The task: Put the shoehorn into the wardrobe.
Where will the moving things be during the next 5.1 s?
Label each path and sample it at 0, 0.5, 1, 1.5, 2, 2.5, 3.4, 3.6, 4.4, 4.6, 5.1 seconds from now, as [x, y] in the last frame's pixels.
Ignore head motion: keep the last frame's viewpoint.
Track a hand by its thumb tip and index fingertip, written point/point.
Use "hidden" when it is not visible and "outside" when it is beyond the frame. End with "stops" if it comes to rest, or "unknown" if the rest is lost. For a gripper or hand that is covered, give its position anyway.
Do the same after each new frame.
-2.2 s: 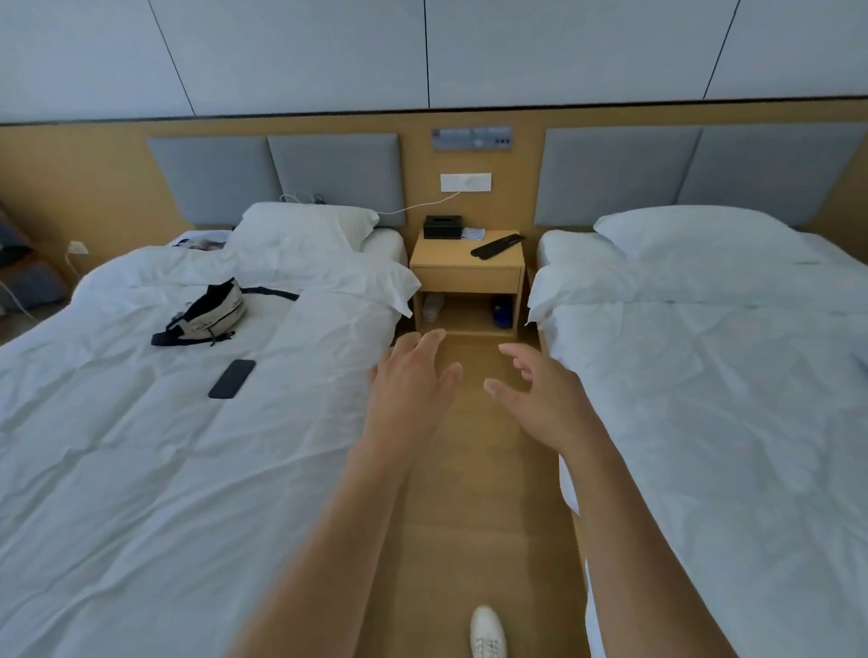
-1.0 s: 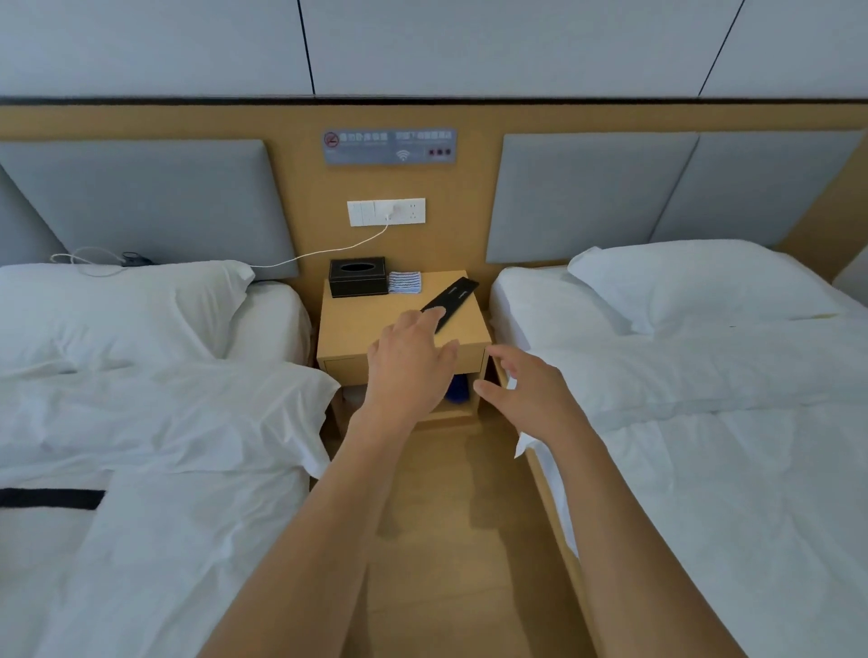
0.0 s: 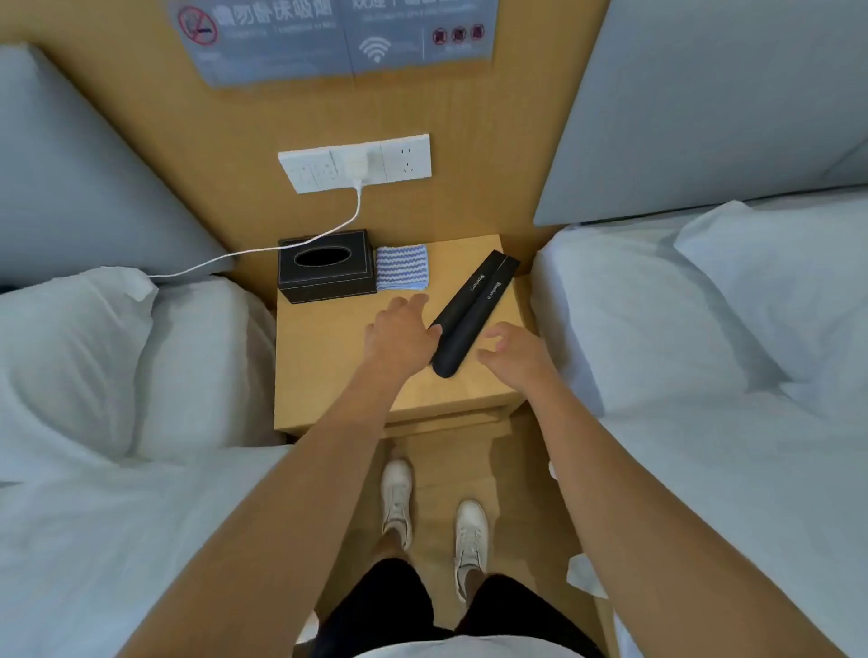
black shoehorn: [465, 296] [463, 308] [461, 315] [492, 262] [640, 165] outside hidden hidden hidden hidden hidden
black shoehorn: [477, 315] [479, 316] [478, 326] [525, 295] [713, 191] outside hidden hidden hidden hidden hidden
left hand: [436, 323]/[423, 293] [447, 317]/[437, 303] [440, 320]/[436, 315] [460, 276]/[455, 274] [585, 198]/[598, 183] outside unknown
right hand: [474, 349]/[484, 332] [471, 325]/[486, 327] [467, 336]/[470, 337] [507, 314]/[515, 302] [664, 239]/[692, 207] outside unknown

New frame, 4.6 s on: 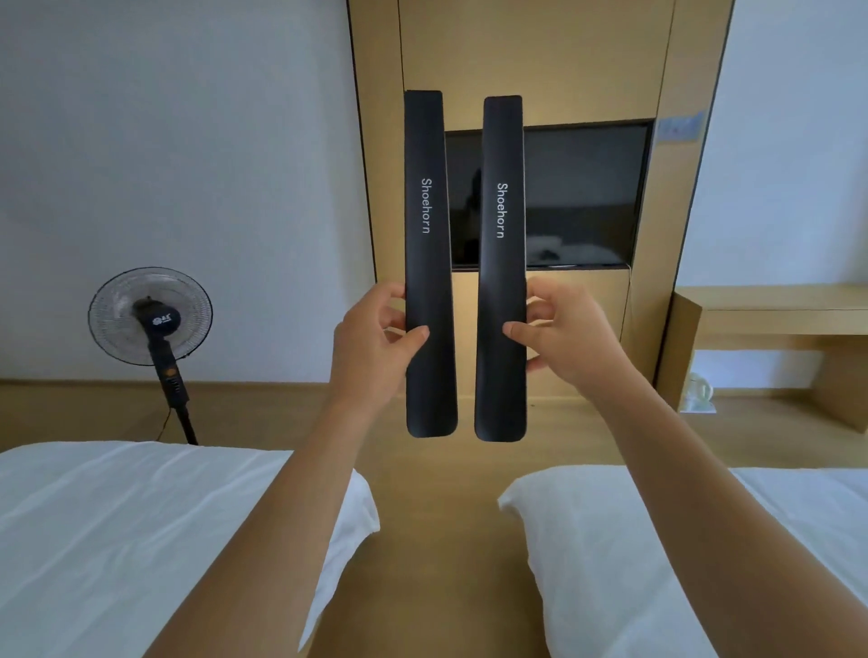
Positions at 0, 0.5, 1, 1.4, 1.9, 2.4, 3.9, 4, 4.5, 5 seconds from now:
black shoehorn: [429, 265] [415, 234] [418, 236] [416, 222] [390, 224] [355, 218] [212, 220] [205, 222] [158, 221] [108, 222]
black shoehorn: [502, 269] [463, 242] [453, 238] [442, 224] [411, 228] [370, 220] [222, 225] [214, 226] [167, 225] [116, 224]
left hand: [430, 324]/[417, 291] [417, 270]/[410, 249] [419, 262]/[414, 249] [416, 241]/[413, 233] [391, 240]/[389, 234] [355, 231]/[354, 226] [216, 231]/[215, 226] [209, 233]/[208, 228] [164, 232]/[160, 228] [116, 233]/[112, 229]
right hand: [507, 326]/[499, 297] [464, 276]/[462, 258] [454, 262]/[452, 251] [445, 243]/[440, 234] [414, 242]/[411, 236] [373, 233]/[371, 228] [227, 233]/[223, 230] [219, 234]/[215, 231] [173, 234]/[170, 231] [124, 234]/[120, 230]

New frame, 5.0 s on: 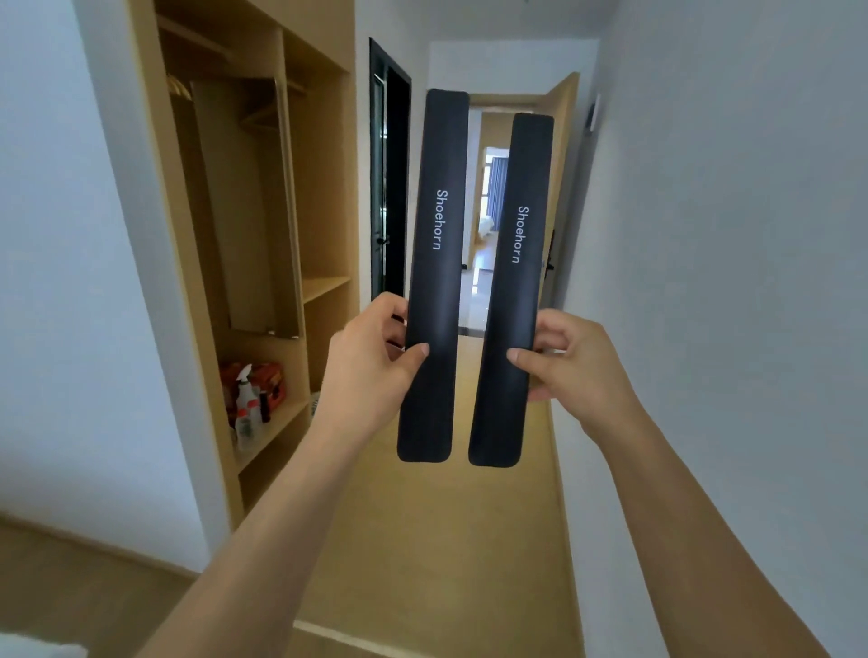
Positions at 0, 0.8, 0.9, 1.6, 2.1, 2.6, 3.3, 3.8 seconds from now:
black shoehorn: [435, 277] [408, 225] [403, 221] [375, 208] [344, 199] [310, 195] [279, 183] [263, 176]
black shoehorn: [514, 290] [439, 232] [432, 230] [391, 214] [360, 204] [322, 198] [292, 185] [273, 184]
left hand: [430, 344]/[421, 316] [406, 252]/[402, 240] [403, 247]/[399, 235] [377, 227]/[374, 219] [346, 215]/[343, 207] [313, 209]/[312, 202] [282, 195]/[280, 190] [262, 187]/[266, 184]
right hand: [511, 352]/[507, 327] [440, 257]/[438, 250] [434, 253]/[432, 247] [394, 230]/[392, 226] [363, 217]/[360, 213] [326, 211]/[324, 206] [296, 197]/[293, 193] [276, 194]/[277, 190]

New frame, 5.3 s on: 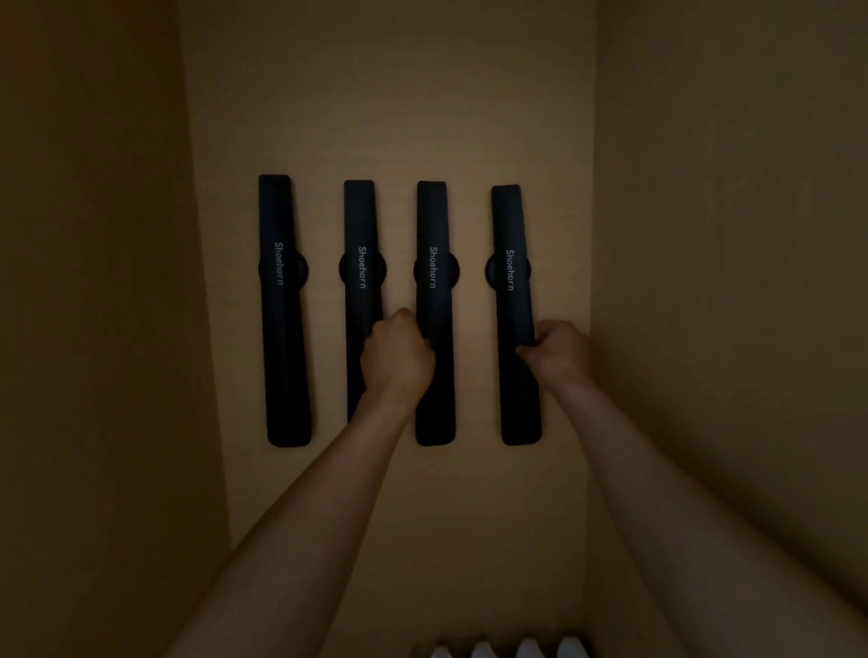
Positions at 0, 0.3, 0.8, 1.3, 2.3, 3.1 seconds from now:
left hand: [419, 337]/[414, 341] [417, 327]/[413, 334] [412, 330]/[414, 334] [410, 332]/[413, 337] [415, 327]/[411, 336] [391, 317]/[344, 302]
right hand: [521, 350]/[519, 348] [527, 341]/[526, 341] [527, 343]/[530, 343] [524, 340]/[530, 342] [523, 336]/[525, 337] [512, 330]/[529, 338]

